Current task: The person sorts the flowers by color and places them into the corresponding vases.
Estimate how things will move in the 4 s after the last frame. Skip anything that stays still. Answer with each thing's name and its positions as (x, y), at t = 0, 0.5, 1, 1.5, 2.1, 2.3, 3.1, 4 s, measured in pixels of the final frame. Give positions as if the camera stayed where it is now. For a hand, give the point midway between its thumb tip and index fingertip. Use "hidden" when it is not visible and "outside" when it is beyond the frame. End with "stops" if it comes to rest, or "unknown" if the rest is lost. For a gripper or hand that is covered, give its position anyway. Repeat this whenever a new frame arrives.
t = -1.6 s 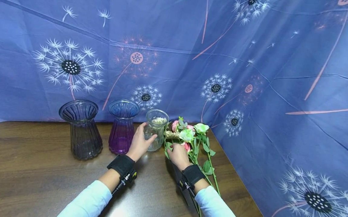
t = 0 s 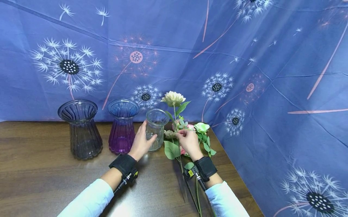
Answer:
cream sunflower with leafy stem: (174, 99) (189, 71) (206, 37) (226, 15) (233, 13) (231, 13) (204, 29) (177, 58)
right hand: (180, 134) (186, 114) (191, 90) (197, 76) (196, 70) (194, 71) (180, 80) (165, 99)

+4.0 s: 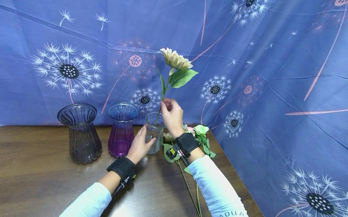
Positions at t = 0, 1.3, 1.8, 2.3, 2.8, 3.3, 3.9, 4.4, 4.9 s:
cream sunflower with leafy stem: (176, 61) (159, 72) (147, 71) stops
right hand: (164, 101) (159, 110) (165, 111) (173, 116) (180, 133) (183, 150) (183, 164) (182, 167) (181, 167)

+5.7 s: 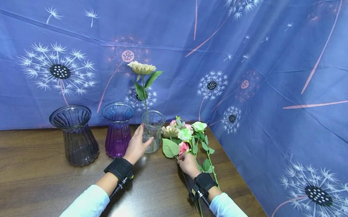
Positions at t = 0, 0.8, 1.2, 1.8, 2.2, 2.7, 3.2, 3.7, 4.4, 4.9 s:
cream sunflower with leafy stem: (170, 131) (182, 106) (195, 84) (204, 58) (207, 43) (207, 29) (209, 25) (200, 29) (179, 49) (170, 63)
right hand: (181, 162) (188, 140) (194, 123) (193, 102) (191, 92) (186, 81) (183, 77) (177, 78) (167, 91) (163, 101)

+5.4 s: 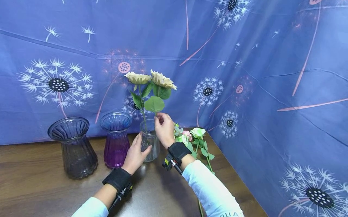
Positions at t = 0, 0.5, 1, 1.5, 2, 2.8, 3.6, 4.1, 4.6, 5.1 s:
cream sunflower with leafy stem: (163, 81) (159, 84) (159, 86) (155, 88) (156, 90) (157, 91) (169, 91) stops
left hand: (148, 140) (148, 139) (148, 139) (148, 139) (148, 140) (148, 139) (148, 140) (147, 140) (142, 141) (129, 146)
right hand: (158, 116) (156, 118) (155, 119) (154, 122) (154, 124) (155, 122) (168, 123) (179, 129) (190, 136) (196, 142)

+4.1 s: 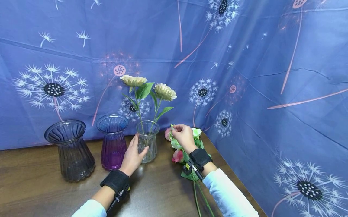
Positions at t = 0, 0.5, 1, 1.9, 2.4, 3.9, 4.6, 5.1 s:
pale green rose with long stem: (177, 143) (177, 143) (177, 143) (177, 143) (177, 143) (177, 143) (178, 140) (192, 108)
left hand: (144, 141) (139, 143) (126, 148) (105, 137) (105, 135) (109, 138) stops
right hand: (176, 129) (186, 136) (192, 142) (200, 155) (197, 166) (195, 170) (195, 169) (202, 140)

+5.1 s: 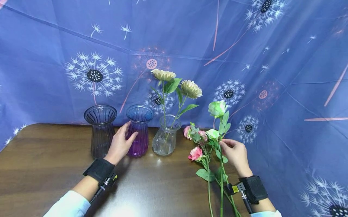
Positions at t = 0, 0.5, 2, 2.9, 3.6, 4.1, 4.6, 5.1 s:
pale green rose with long stem: (217, 109) (224, 62) (182, 10) outside (165, 4) (155, 27) (150, 41) (148, 54)
right hand: (224, 142) (220, 107) (174, 31) (165, 49) (155, 64) (150, 77) (146, 86) (145, 94)

